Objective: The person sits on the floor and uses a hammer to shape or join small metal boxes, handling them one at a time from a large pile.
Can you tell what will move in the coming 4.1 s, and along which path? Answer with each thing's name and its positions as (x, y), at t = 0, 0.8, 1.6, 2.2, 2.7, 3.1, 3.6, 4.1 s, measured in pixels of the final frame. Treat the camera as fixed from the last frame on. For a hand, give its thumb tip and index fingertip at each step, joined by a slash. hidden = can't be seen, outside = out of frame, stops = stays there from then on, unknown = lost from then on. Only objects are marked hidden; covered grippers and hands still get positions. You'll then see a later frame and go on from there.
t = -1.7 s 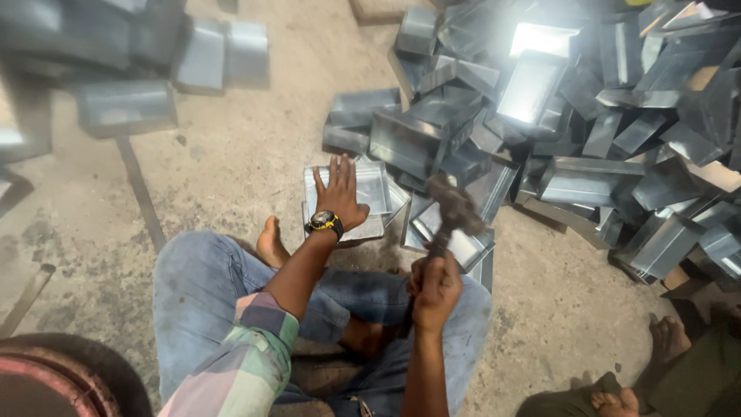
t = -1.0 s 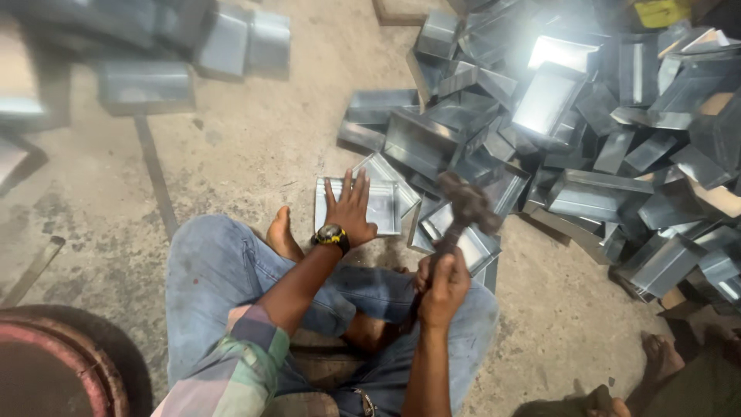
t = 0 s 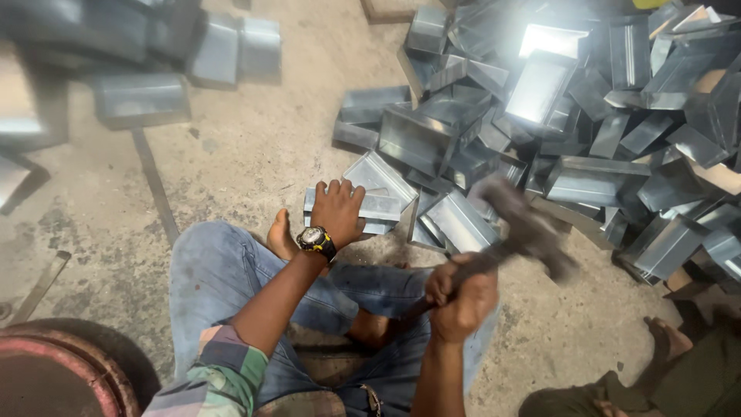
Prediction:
ball-peen hammer: (492, 257) (416, 228) (385, 218) (401, 233) (423, 223) (412, 237) (427, 235) (376, 213)
shallow sheet-metal box: (353, 210) (350, 217) (374, 205) (360, 208) (349, 212) (347, 210) (349, 206) (374, 203)
left hand: (357, 220)/(356, 198) (348, 208)/(351, 201) (347, 215)/(343, 198) (343, 209)/(339, 191) (347, 202)/(350, 199) (345, 203)/(348, 195) (348, 207)/(347, 189) (346, 215)/(341, 199)
right hand: (484, 281)/(456, 267) (419, 241)/(409, 248) (390, 237)/(380, 245) (400, 250)/(389, 257) (420, 241)/(420, 239) (414, 254)/(399, 254) (428, 252)/(413, 252) (380, 238)/(386, 216)

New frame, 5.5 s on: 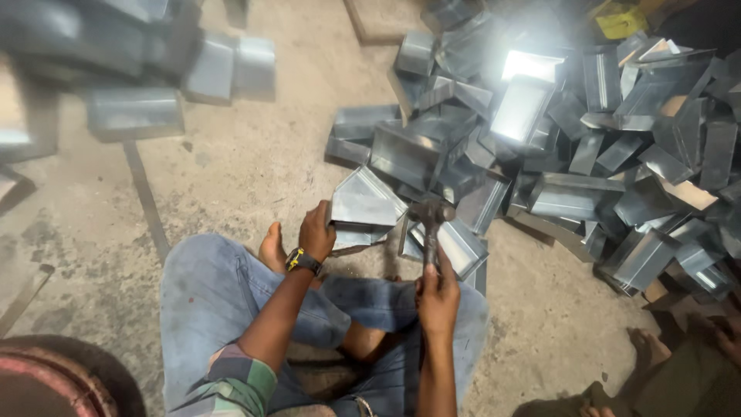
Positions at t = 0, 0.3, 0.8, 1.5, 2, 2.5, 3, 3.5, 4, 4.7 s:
ball-peen hammer: (431, 246) (449, 259) (409, 247) (365, 233) (433, 226) (406, 242) (399, 229) (437, 232) (378, 231) (460, 231)
shallow sheet-metal box: (360, 217) (356, 222) (354, 223) (370, 219) (329, 221) (346, 217) (372, 246) (368, 209) (368, 213) (340, 212)
left hand: (329, 228)/(329, 203) (354, 220)/(362, 206) (318, 226)/(310, 208) (333, 233)/(325, 216) (336, 212)/(337, 208) (344, 208)/(347, 203) (337, 250)/(331, 245) (329, 229)/(322, 206) (327, 228)/(323, 205) (337, 211)/(337, 204)
right hand: (429, 268)/(437, 245) (444, 279)/(453, 261) (401, 270)/(415, 242) (367, 253)/(375, 226) (429, 257)/(444, 225) (405, 266)/(416, 237) (395, 257)/(411, 223) (427, 264)/(460, 226) (382, 263)/(388, 232) (451, 261)/(478, 227)

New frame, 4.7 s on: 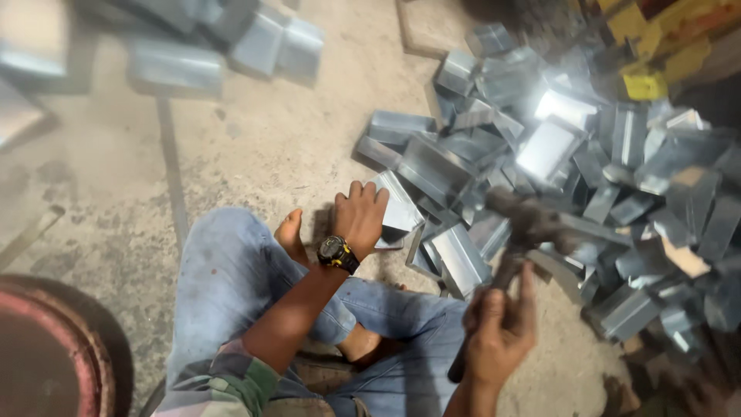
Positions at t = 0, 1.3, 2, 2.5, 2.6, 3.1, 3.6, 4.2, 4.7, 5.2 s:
ball-peen hammer: (509, 264) (453, 266) (513, 288) (448, 263) (463, 270) (434, 266) (445, 291) (445, 275) (460, 295) (454, 291)
shallow sheet-metal box: (376, 213) (373, 219) (371, 218) (369, 222) (369, 222) (371, 222) (361, 245) outside hidden hidden
left hand: (374, 211)/(376, 204) (340, 213)/(338, 188) (367, 211)/(374, 204) (368, 212)/(374, 206) (367, 214)/(371, 210) (367, 214)/(373, 208) (366, 235)/(340, 231) (226, 33)/(202, 39) (415, 210)/(412, 201) (474, 215)/(463, 206)
right hand: (495, 292)/(528, 265) (447, 291)/(463, 267) (495, 311)/(530, 290) (438, 284)/(457, 264) (449, 294)/(472, 273) (425, 285)/(445, 264) (443, 287)/(460, 281) (433, 289)/(449, 277) (450, 301)/(467, 291) (445, 298)/(461, 287)

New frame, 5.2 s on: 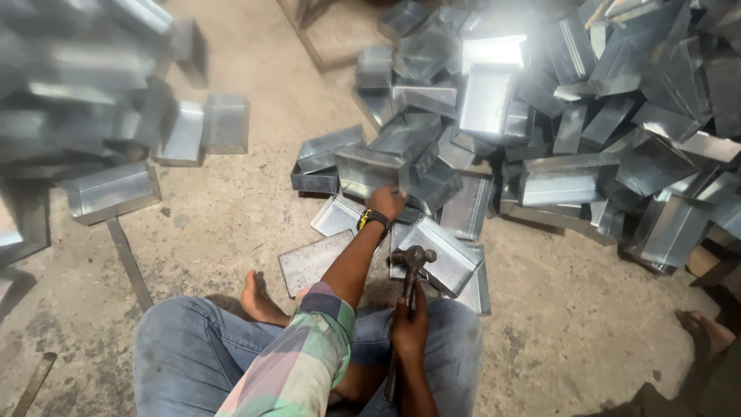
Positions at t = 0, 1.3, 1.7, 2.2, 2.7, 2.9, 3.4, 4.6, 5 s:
ball-peen hammer: (409, 284) (389, 282) (355, 271) (360, 243) (396, 259) (392, 254) (397, 259) (380, 258) (421, 282)
shallow sheet-metal box: (372, 174) (318, 238) (321, 231) (322, 250) (340, 245) (338, 239) (325, 225) (328, 252) (317, 245)
left hand: (410, 194)/(399, 189) (318, 243)/(295, 210) (316, 245)/(296, 208) (313, 266)/(292, 224) (300, 240)/(295, 231) (317, 267)/(309, 239) (321, 243)/(291, 205) (303, 234)/(299, 224) (301, 264)/(294, 244)
right hand: (401, 297)/(416, 277) (380, 309)/(401, 277) (357, 289)/(363, 261) (354, 272)/(365, 247) (393, 281)/(405, 257) (387, 277)/(399, 252) (379, 285)/(394, 256) (376, 286)/(390, 261) (397, 316)/(414, 280)

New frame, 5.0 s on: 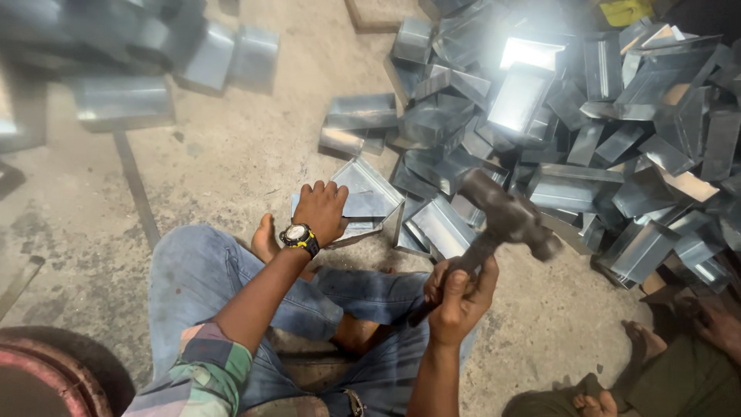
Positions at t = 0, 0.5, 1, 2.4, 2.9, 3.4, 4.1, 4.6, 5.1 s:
ball-peen hammer: (480, 249) (459, 238) (366, 227) (403, 238) (446, 235) (393, 229) (413, 250) (483, 249) (430, 232)
shallow sheet-metal box: (342, 208) (345, 207) (354, 204) (346, 210) (327, 215) (325, 212) (327, 220) (340, 216) (343, 207)
left hand: (342, 220)/(339, 200) (332, 216)/(331, 191) (313, 221)/(303, 201) (328, 207)/(332, 186) (321, 212)/(324, 204) (321, 211)/(324, 202) (285, 230)/(269, 206) (339, 208)/(345, 196) (340, 208)/(346, 195)
right hand: (455, 274)/(472, 247) (444, 266)/(457, 243) (369, 246)/(384, 227) (397, 257)/(413, 227) (435, 265)/(459, 235) (391, 254)/(405, 227) (407, 275)/(424, 250) (469, 284)/(505, 251) (429, 263)/(446, 230)

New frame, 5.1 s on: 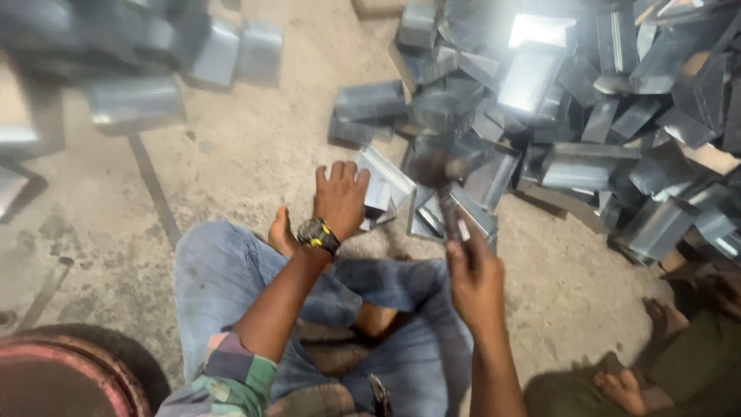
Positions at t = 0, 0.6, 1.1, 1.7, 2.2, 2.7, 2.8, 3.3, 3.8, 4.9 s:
ball-peen hammer: (449, 214) (435, 227) (419, 248) (421, 253) (416, 252) (416, 245) (414, 249) (416, 240) (465, 211) (442, 202)
shallow sheet-metal box: (359, 195) (357, 196) (304, 117) hidden hidden hidden hidden hidden hidden hidden
shallow sheet-metal box: (370, 101) (370, 101) (370, 101) (370, 101) (385, 99) (373, 109) (384, 126) (364, 187) (361, 188) (358, 208)
left hand: (356, 196)/(362, 183) (354, 199)/(360, 180) (241, 100)/(250, 95) (268, 142)/(251, 137) (381, 121)/(369, 97) (376, 131)/(372, 126) (376, 148)/(375, 145) (377, 206)/(373, 187) (369, 194)/(349, 157) (367, 223)/(351, 178)
right hand: (450, 246)/(465, 212) (431, 259)/(441, 236) (414, 265)/(420, 250) (419, 268)/(426, 252) (415, 268)/(423, 249) (415, 263)/(422, 244) (414, 266)/(421, 247) (417, 257)/(421, 238) (446, 237)/(471, 216) (431, 227)/(449, 206)

